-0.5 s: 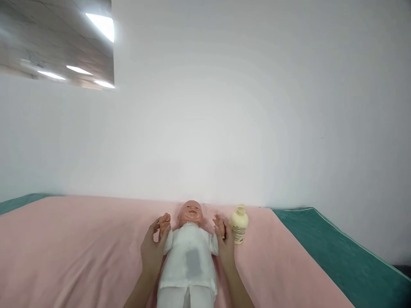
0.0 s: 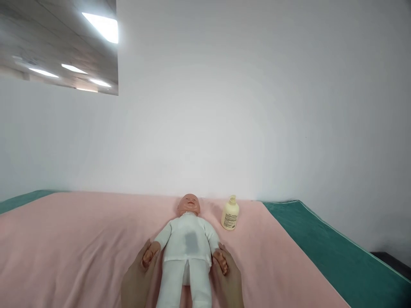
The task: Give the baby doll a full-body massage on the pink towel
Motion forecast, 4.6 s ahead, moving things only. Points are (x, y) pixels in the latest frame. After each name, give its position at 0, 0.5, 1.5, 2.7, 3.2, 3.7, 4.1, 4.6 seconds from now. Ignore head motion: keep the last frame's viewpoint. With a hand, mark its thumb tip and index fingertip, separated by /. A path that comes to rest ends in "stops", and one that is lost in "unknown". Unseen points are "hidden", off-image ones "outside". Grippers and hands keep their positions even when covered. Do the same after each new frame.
right hand: (216, 251)/(216, 245) (220, 254)/(216, 248) (209, 203)/(206, 207) (213, 225)/(214, 217) (217, 260)/(220, 241) (218, 251)/(217, 243) (214, 212)/(212, 208) (209, 204)/(204, 212)

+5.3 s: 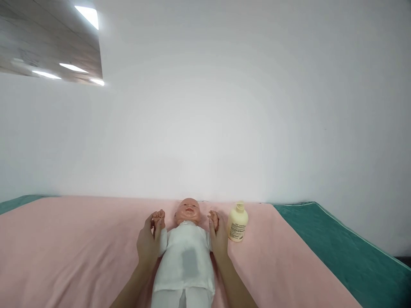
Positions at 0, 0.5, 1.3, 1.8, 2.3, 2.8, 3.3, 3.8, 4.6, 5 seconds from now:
baby doll in white outfit: (186, 260) (185, 269) (185, 265) (187, 250) (187, 251) (187, 254) (184, 277) (183, 281) (184, 277) (183, 277)
left hand: (160, 218)/(157, 214) (142, 269)/(134, 253) (142, 256)/(139, 243) (163, 210)/(159, 210) (169, 211)/(168, 212) (165, 220)/(163, 211) (145, 270)/(139, 260) (120, 288)/(118, 274) (113, 256)/(118, 251) (115, 260)/(117, 251)
right hand: (211, 218)/(212, 211) (215, 265)/(216, 246) (229, 257)/(225, 247) (217, 212)/(212, 208) (212, 211)/(208, 219) (219, 220)/(216, 213) (219, 275)/(222, 254) (241, 279)/(237, 282) (251, 254)/(244, 255) (248, 255)/(247, 253)

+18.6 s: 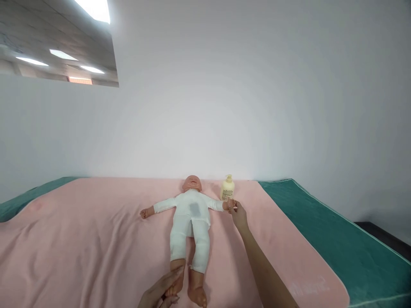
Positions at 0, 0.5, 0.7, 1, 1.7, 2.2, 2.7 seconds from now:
right hand: (229, 201)/(229, 202) (233, 206)/(231, 214) (231, 206)/(231, 210) (223, 197)/(223, 195) (202, 213)/(200, 205) (234, 208)/(232, 212) (231, 207)/(230, 205)

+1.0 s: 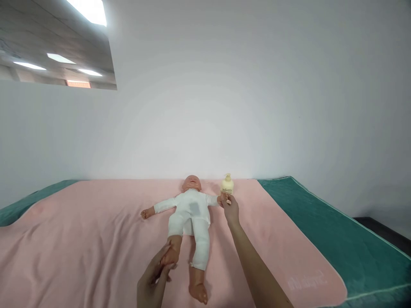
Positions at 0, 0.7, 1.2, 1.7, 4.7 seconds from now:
baby doll in white outfit: (191, 222) (191, 220) (192, 221) (191, 222) (194, 206)
left hand: (171, 260)/(168, 247) (185, 236)/(181, 224) unknown
right hand: (222, 195)/(222, 194) (202, 212)/(199, 204) (233, 206)/(231, 210) (230, 205)/(229, 204) (202, 212)/(196, 202)

